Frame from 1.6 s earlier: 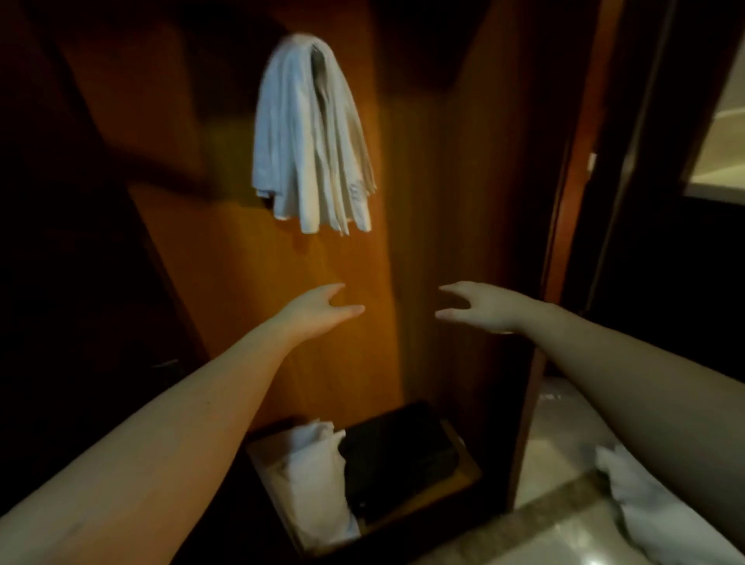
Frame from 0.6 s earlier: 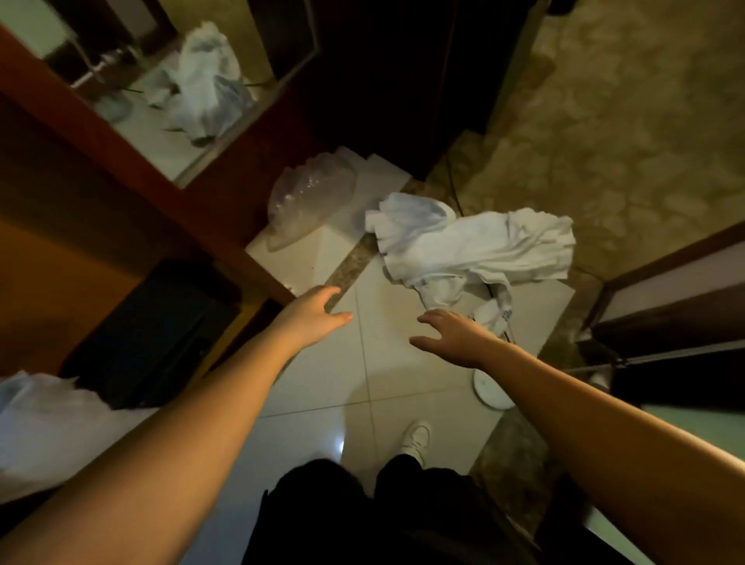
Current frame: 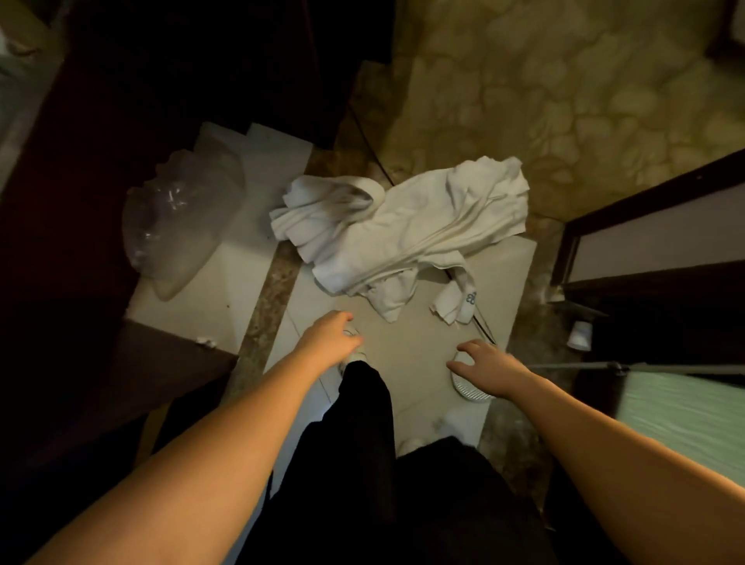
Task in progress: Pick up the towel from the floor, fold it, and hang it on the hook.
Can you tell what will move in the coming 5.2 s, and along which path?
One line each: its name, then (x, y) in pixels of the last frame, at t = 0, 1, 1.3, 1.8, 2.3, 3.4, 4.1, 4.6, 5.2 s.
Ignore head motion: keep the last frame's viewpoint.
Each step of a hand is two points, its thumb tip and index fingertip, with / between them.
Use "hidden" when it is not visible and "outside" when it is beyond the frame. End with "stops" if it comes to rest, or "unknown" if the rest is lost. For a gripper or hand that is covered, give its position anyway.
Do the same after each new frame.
white towel with red flower logo: (407, 224) (404, 224) (397, 223) (412, 214) (370, 194) outside hidden hidden hidden
left hand: (364, 335)/(350, 315) (357, 277)/(355, 269) (352, 269)/(352, 267) (349, 245)/(344, 250) (326, 176)/(326, 175) unknown
right hand: (445, 361)/(457, 347) (384, 265)/(380, 255) (382, 256)/(382, 253) (381, 236)/(382, 237) (390, 146)/(394, 153) unknown

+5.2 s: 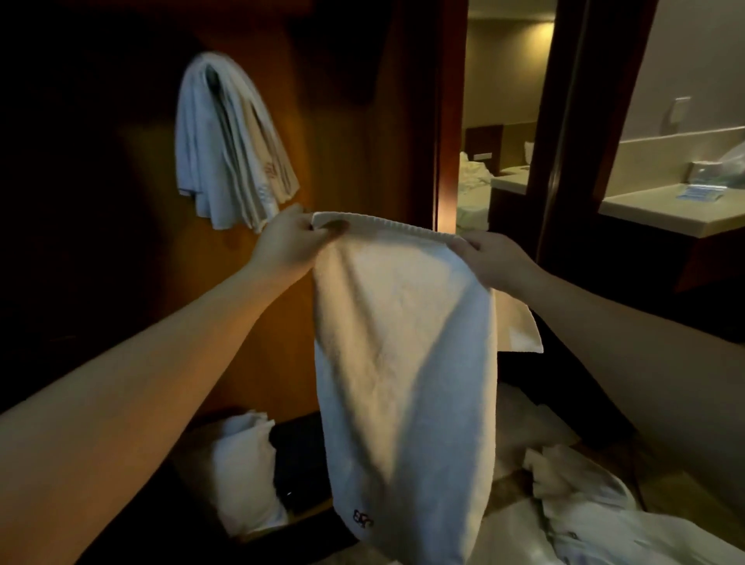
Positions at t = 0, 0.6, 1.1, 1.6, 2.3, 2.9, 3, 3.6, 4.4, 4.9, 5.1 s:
white towel with red flower logo: (405, 379) (314, 365) (321, 380) (335, 419) (328, 433) (316, 424) (316, 425) (305, 420) (300, 387) (330, 403) (331, 408)
left hand: (345, 223)/(339, 235) (251, 206)/(255, 217) (225, 228)/(237, 243) (292, 286)/(299, 307) (312, 314)/(343, 319) (331, 331)/(343, 301) (333, 327)/(344, 300) (263, 299)/(296, 297) (223, 302)/(247, 297) (235, 293)/(257, 288) (246, 298)/(267, 296)
right hand: (448, 237)/(450, 258) (425, 298)/(428, 303) (428, 295)/(425, 295) (370, 341)/(348, 327) (321, 311)/(318, 312) (313, 294)/(312, 299) (314, 293)/(312, 297) (349, 362)/(351, 354) (378, 279)/(365, 281) (382, 291)/(371, 284) (392, 303)/(375, 308)

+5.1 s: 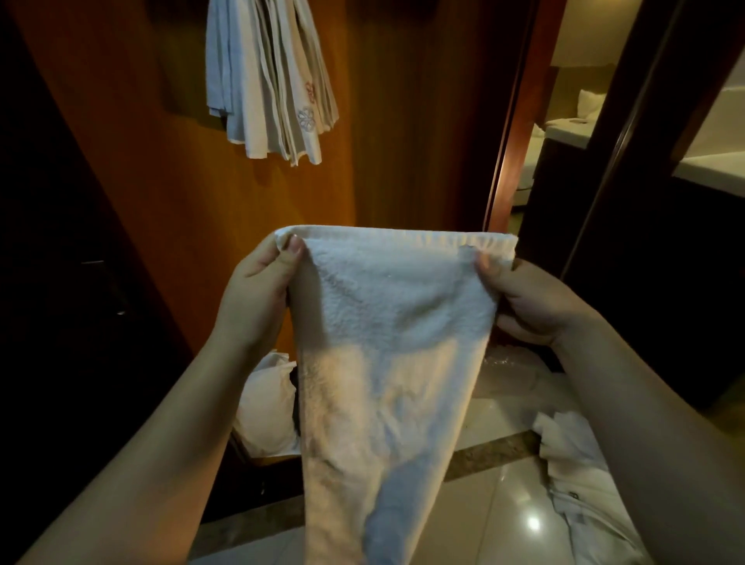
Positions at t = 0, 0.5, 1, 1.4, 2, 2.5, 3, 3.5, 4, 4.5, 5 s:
white towel with red flower logo: (390, 367) (386, 359) (383, 392) (387, 394) (395, 392) (399, 373) (444, 386) (404, 358) (368, 335) (373, 332) (376, 344)
left hand: (300, 234)/(326, 233) (307, 243)/(326, 247) (323, 319)/(341, 316) (369, 341)/(380, 324) (361, 341)/(404, 314) (340, 302)/(362, 291) (413, 327)/(413, 289) (394, 240)/(412, 240) (318, 158)/(326, 167) (329, 157)/(319, 177) (311, 207)/(363, 248)
right hand: (468, 254)/(442, 259) (456, 245)/(432, 250) (427, 320)/(419, 327) (390, 342)/(371, 335) (386, 335)/(392, 296) (429, 274)/(395, 292) (449, 219)/(403, 253) (448, 247)/(421, 238) (393, 294)/(377, 318) (381, 341)/(369, 336) (403, 229)/(365, 252)

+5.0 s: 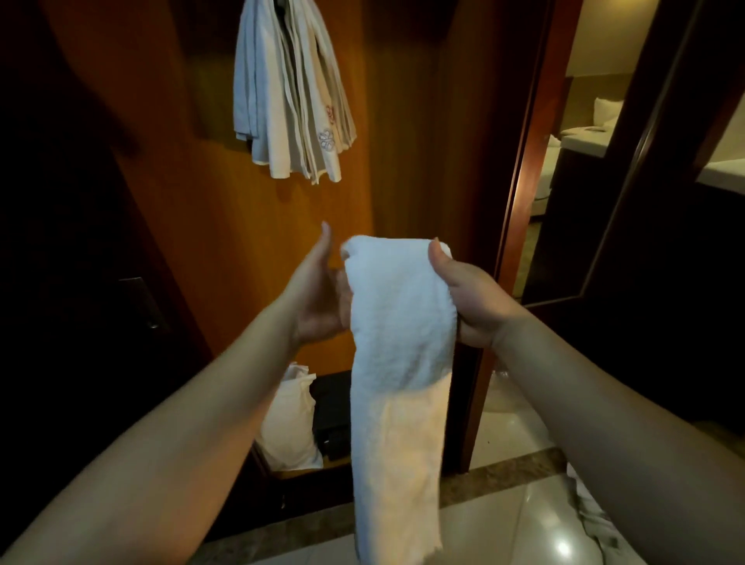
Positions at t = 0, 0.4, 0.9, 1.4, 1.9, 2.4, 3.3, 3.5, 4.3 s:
white towel with red flower logo: (399, 355) (424, 337) (400, 337) (399, 335) (408, 222) (427, 223) (409, 227) (414, 239) (415, 278)
left hand: (336, 224)/(384, 262) (416, 296)/(413, 287) (403, 241)/(399, 253) (382, 221)/(389, 245) (404, 290)/(383, 247) (357, 285)/(357, 270) (225, 271)/(207, 248) (296, 336)/(291, 316) (248, 313)/(253, 293)
right hand: (425, 244)/(388, 266) (466, 220)/(419, 245) (424, 311)/(401, 301) (420, 248)/(394, 260) (428, 165)/(413, 199) (451, 145)/(442, 185) (528, 154)/(521, 168) (525, 154)/(507, 165) (526, 229)/(504, 229)

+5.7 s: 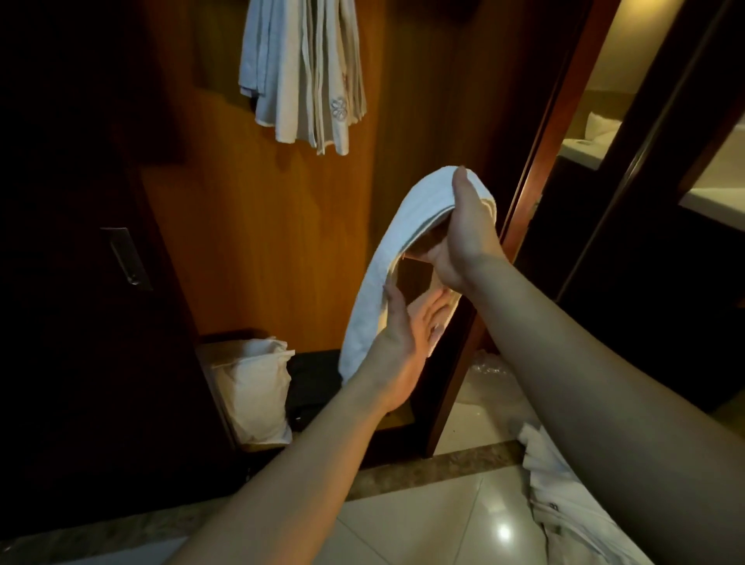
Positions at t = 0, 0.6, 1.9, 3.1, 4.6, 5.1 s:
white towel with red flower logo: (413, 215) (393, 143) outside outside hidden hidden
left hand: (397, 279)/(438, 287) (337, 155)/(356, 159) outside (264, 34)/(283, 68) (502, 369)/(489, 346) (625, 455)/(609, 440)
right hand: (449, 173)/(430, 196) (436, 108)/(421, 139) outside (352, 10)/(337, 47) (545, 412)/(562, 395) (690, 536)/(697, 541)

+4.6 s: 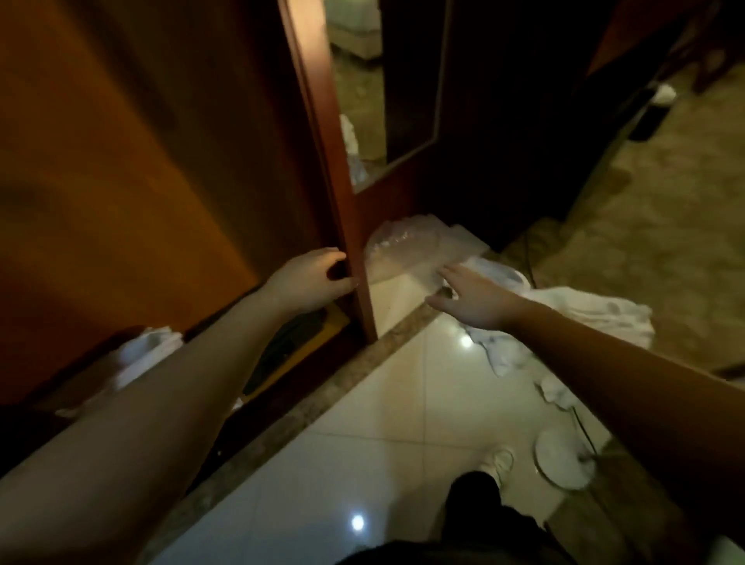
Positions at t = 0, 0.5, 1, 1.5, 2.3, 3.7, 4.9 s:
white towel with red flower logo: (570, 308) (570, 308) (570, 308) (570, 308) (524, 304) (550, 260) (370, 206)
left hand: (359, 276)/(343, 250) (514, 281)/(500, 270) (513, 295)/(506, 297) (473, 307)/(471, 308) (469, 297)/(468, 299) (525, 208)/(533, 203) (154, 116)/(166, 115)
right hand: (422, 296)/(438, 263) (575, 321)/(582, 318) (581, 332)/(584, 342) (504, 322)/(500, 329) (490, 315)/(490, 317) (625, 235)/(623, 234) (520, 17)/(516, 28)

